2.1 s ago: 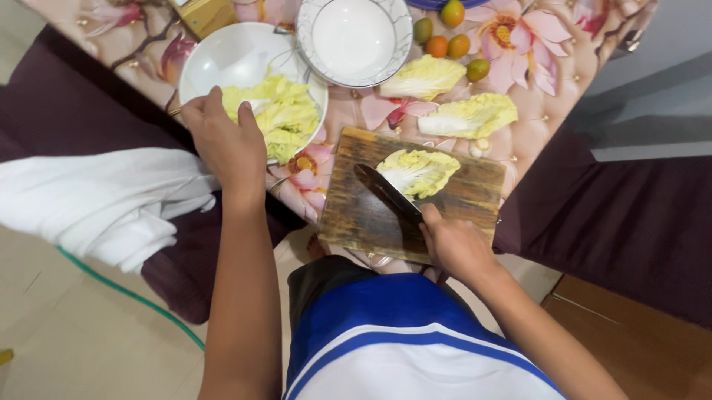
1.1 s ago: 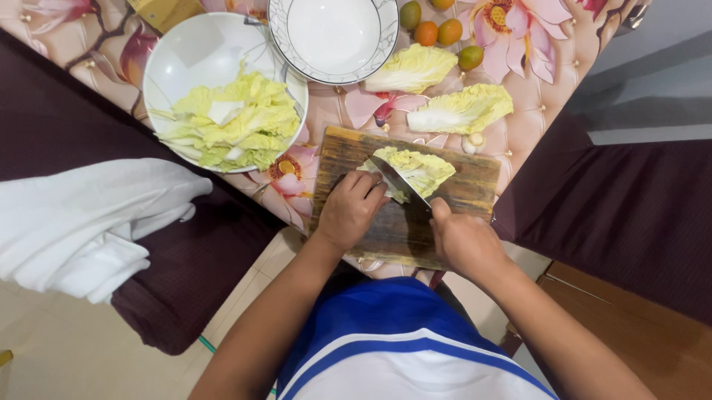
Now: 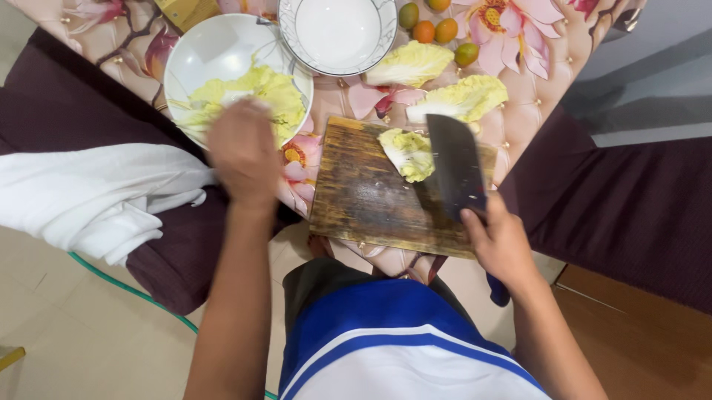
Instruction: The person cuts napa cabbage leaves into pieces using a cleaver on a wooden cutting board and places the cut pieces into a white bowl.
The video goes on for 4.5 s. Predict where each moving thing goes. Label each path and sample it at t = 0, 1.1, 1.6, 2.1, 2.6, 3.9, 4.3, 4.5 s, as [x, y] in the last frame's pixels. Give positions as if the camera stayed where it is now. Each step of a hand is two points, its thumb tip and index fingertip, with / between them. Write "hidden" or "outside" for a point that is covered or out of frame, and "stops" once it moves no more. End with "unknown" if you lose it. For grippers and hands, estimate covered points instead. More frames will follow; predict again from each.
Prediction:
cleaver with dark handle: [457, 169] [424, 153] [416, 146] [432, 155] [423, 163] [455, 168] [450, 163] [464, 162]
napa cabbage leaf: [408, 153] [427, 148] [424, 152] [414, 157] [431, 148] [416, 139] stops
left hand: [265, 114]/[262, 110] [412, 176]/[404, 145] [409, 175]/[403, 149] [394, 178]/[402, 163] [394, 194]/[393, 186] [381, 154]/[381, 151] [262, 97]/[271, 86] [324, 114]/[326, 99]
right hand: [466, 213]/[474, 197] [449, 188]/[459, 184] [442, 184]/[453, 180] [454, 194]/[465, 184] [448, 200]/[458, 195] [468, 207]/[482, 206] [465, 202]/[479, 200] [475, 200]/[489, 196]

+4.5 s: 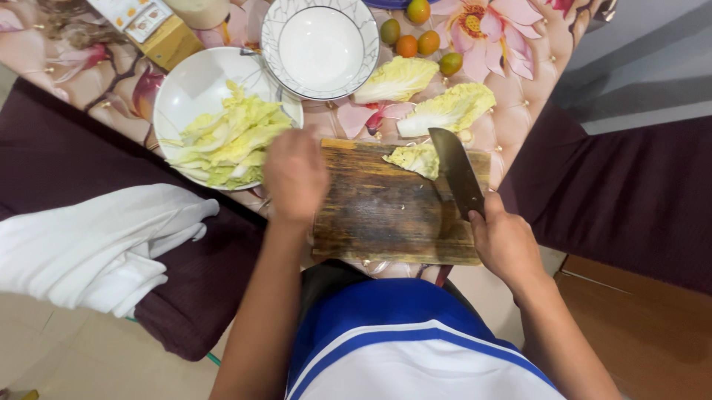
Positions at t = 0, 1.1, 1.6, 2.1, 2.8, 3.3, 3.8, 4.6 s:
cleaver with dark handle: [458, 176] [432, 195] [431, 197] [431, 185] [479, 192] [464, 190] [472, 193] [495, 198]
napa cabbage leaf: [415, 160] [420, 196] [429, 196] [425, 196] [428, 205] [264, 107] [257, 113] [257, 113]
left hand: [315, 144]/[315, 129] [414, 210]/[411, 181] [414, 207]/[410, 185] [413, 208]/[410, 179] [405, 202]/[428, 191] [252, 118]/[246, 101] [293, 121]/[272, 104] [415, 148]/[410, 145]
right hand: [474, 213]/[487, 207] [456, 234]/[468, 233] [464, 239]/[470, 235] [454, 227]/[464, 221] [483, 236]/[492, 228] [470, 234]/[479, 224] [478, 235]/[486, 223] [497, 240]/[504, 226]

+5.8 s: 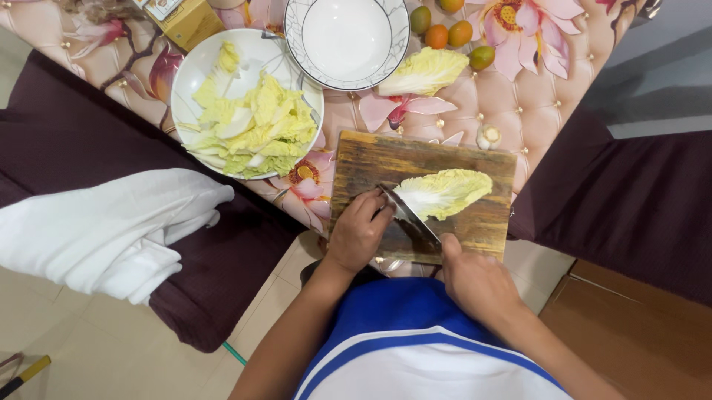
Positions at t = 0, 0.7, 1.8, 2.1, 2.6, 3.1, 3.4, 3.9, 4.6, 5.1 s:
cleaver with dark handle: [413, 218] [402, 205] [435, 208] [431, 207] [421, 201] [423, 198] [421, 199] [450, 176] [449, 185] [447, 182]
long napa cabbage leaf: [443, 193] [442, 187] [450, 188] [452, 189] [446, 182] [449, 180] [449, 180] [449, 180] [460, 179] [457, 178]
left hand: [390, 217]/[391, 204] [379, 211]/[382, 203] [415, 225]/[412, 206] [413, 215]/[414, 206] [409, 215]/[411, 207] [218, 119]/[216, 115] [245, 128]/[232, 112] [408, 184]/[403, 159] [437, 208]/[430, 175] [425, 208]/[423, 180]
right hand: [449, 257]/[453, 252] [437, 242]/[441, 236] [464, 246]/[470, 237] [463, 245]/[470, 240] [455, 234]/[453, 224] [450, 234]/[456, 226] [447, 237]/[453, 229] [474, 223]/[486, 219] stops

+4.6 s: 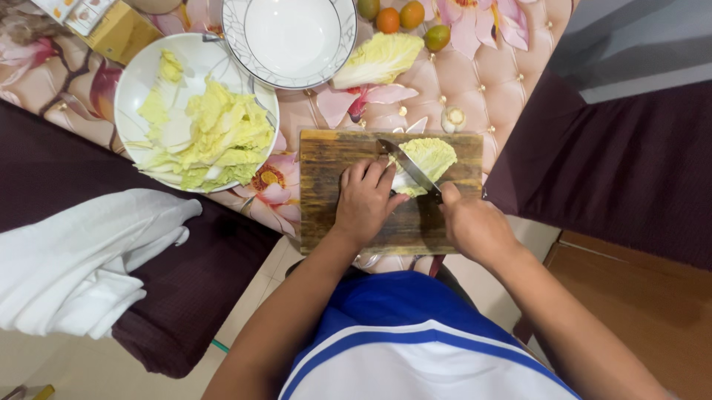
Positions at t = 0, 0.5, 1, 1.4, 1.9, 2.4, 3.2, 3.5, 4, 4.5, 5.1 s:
cleaver with dark handle: [414, 171] [411, 168] [418, 182] [416, 185] [460, 161] [459, 161] [445, 162] [505, 137] [478, 153] [409, 127] [369, 122]
long napa cabbage leaf: [424, 164] [419, 164] [426, 157] [426, 157] [426, 157] [443, 153] [449, 150] [450, 148] [443, 160] [155, 52] [167, 98]
left hand: [405, 196]/[393, 164] [391, 198]/[384, 170] [195, 145]/[169, 142] [191, 147]/[136, 135] [418, 196]/[400, 160] [433, 176]/[427, 157] [425, 183]/[422, 174] [434, 171]/[429, 158] [435, 179]/[434, 162] [151, 55]/[135, 40] [166, 110]/[177, 98]
right hand: [443, 207]/[451, 199] [441, 205]/[450, 198] [437, 221]/[447, 208] [436, 223]/[448, 213] [485, 200]/[493, 189] [491, 195]/[498, 184] [477, 192]/[483, 183] [513, 181]/[520, 167] [495, 189]/[497, 174] [426, 169]/[438, 160] [383, 167]/[395, 161]

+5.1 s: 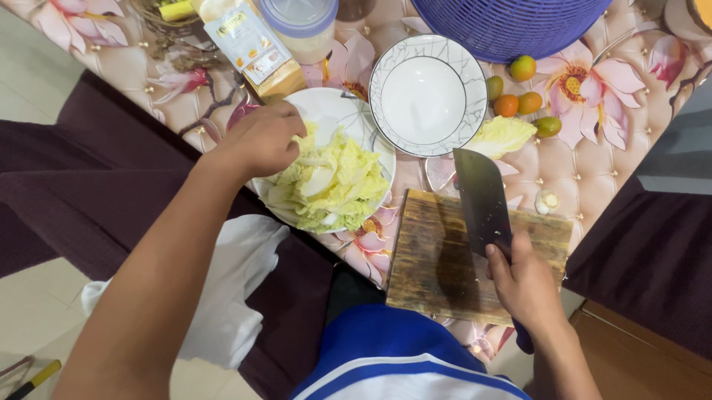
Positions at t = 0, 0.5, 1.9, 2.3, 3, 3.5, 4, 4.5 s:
cleaver with dark handle: [483, 201] [489, 204] [478, 208] [462, 211] [462, 213] [460, 213] [461, 211] [473, 216]
long napa cabbage leaf: [303, 142] [297, 146] [271, 149] stops
left hand: [295, 150]/[303, 139] [294, 155]/[302, 132] [288, 248]/[342, 156] [282, 233]/[322, 171] [288, 227]/[328, 133] [260, 210]/[303, 162] [285, 221]/[306, 130] [381, 129]/[364, 116]
right hand: [491, 248]/[501, 244] [495, 250]/[507, 248] [489, 252]/[499, 243] [475, 253]/[486, 240] [475, 255]/[487, 236] [473, 255]/[486, 232] [475, 252]/[487, 236] [478, 262]/[490, 243]

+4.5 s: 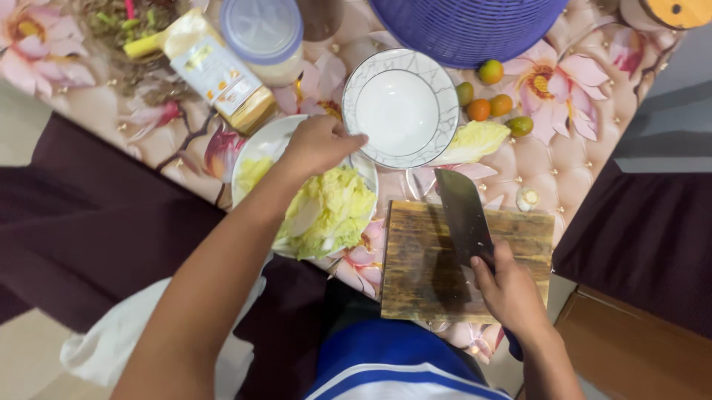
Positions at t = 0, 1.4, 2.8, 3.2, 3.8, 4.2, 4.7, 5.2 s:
cleaver with dark handle: [465, 218] [568, 277] [499, 269] [482, 268] [469, 273] [462, 269] [478, 253] [496, 255]
napa cabbage leaf: [475, 142] [502, 153] [493, 283] [502, 263] [498, 275] stops
white bowl with patterned rim: [399, 108] [412, 98] stops
left hand: [365, 144]/[347, 133] [449, 167]/[452, 154] [453, 260]/[449, 251] [447, 252]/[441, 248] [449, 255]/[435, 248] [445, 254]/[434, 248] [335, 214]/[330, 207] [322, 205]/[302, 191]
right hand: [476, 262]/[485, 241] [573, 323]/[577, 308] [524, 316]/[537, 313] [513, 313]/[513, 294] [507, 314]/[508, 310] [496, 307]/[499, 301] [502, 300]/[510, 286] [514, 301]/[528, 296]

